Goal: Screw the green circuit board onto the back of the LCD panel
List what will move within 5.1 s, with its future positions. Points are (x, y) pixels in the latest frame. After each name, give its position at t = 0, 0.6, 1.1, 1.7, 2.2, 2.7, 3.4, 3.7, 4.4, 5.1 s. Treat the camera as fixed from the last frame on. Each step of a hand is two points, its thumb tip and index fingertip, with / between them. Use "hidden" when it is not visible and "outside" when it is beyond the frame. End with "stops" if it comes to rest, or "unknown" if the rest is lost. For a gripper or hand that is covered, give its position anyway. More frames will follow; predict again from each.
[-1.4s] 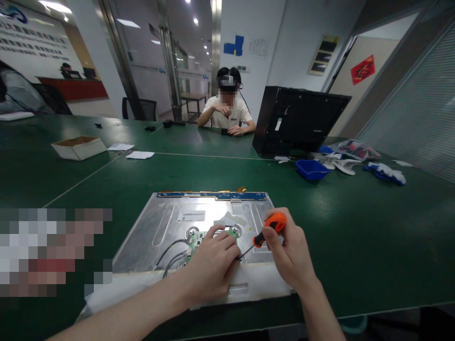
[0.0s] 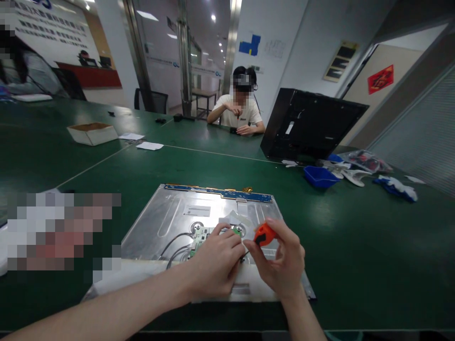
right hand: (251, 243)/(263, 222) (250, 241)/(269, 222) (253, 240)/(270, 221) (258, 242)/(278, 222) (269, 244)/(269, 217) (258, 240)/(268, 218) (262, 239)/(267, 213) (258, 239)/(268, 219) (259, 240)/(274, 220) (256, 238)/(269, 223)

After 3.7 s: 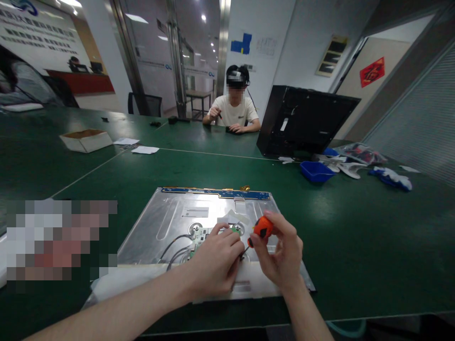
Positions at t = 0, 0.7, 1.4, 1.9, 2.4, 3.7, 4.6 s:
right hand: (255, 236)/(263, 215) (255, 237)/(268, 216) (252, 236)/(263, 219) (260, 240)/(262, 216) (262, 241)/(263, 215) (255, 243)/(260, 222) (262, 241)/(260, 216)

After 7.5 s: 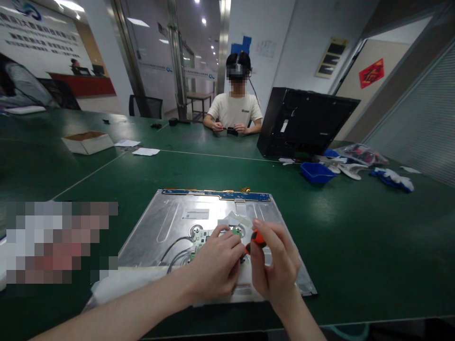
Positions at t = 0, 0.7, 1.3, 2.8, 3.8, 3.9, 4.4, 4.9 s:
right hand: (255, 246)/(254, 223) (253, 251)/(259, 231) (255, 254)/(254, 230) (248, 251)/(256, 235) (257, 256)/(259, 230) (253, 253)/(262, 233) (257, 253)/(256, 229) (255, 251)/(256, 229)

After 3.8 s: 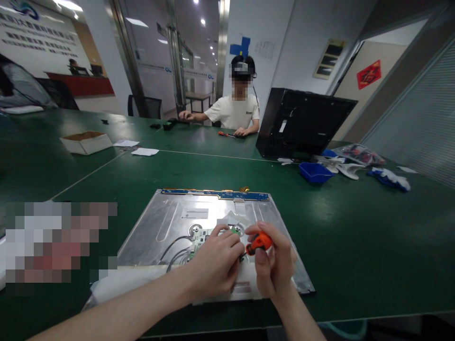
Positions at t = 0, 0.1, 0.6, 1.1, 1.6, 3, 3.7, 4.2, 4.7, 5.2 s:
right hand: (256, 253)/(257, 228) (252, 251)/(260, 231) (255, 250)/(254, 227) (253, 248)/(255, 226) (248, 240)/(253, 225) (252, 246)/(253, 228) (255, 246)/(253, 223) (247, 242)/(253, 230) (248, 248)/(258, 231) (251, 244)/(255, 223)

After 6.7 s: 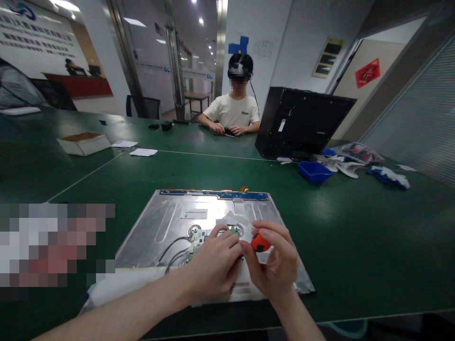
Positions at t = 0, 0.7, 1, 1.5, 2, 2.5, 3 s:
right hand: (247, 245)/(260, 232) (246, 245)/(263, 232) (250, 243)/(256, 230) (246, 245)/(262, 233) (253, 248)/(260, 221) (246, 244)/(259, 228) (248, 248)/(260, 224)

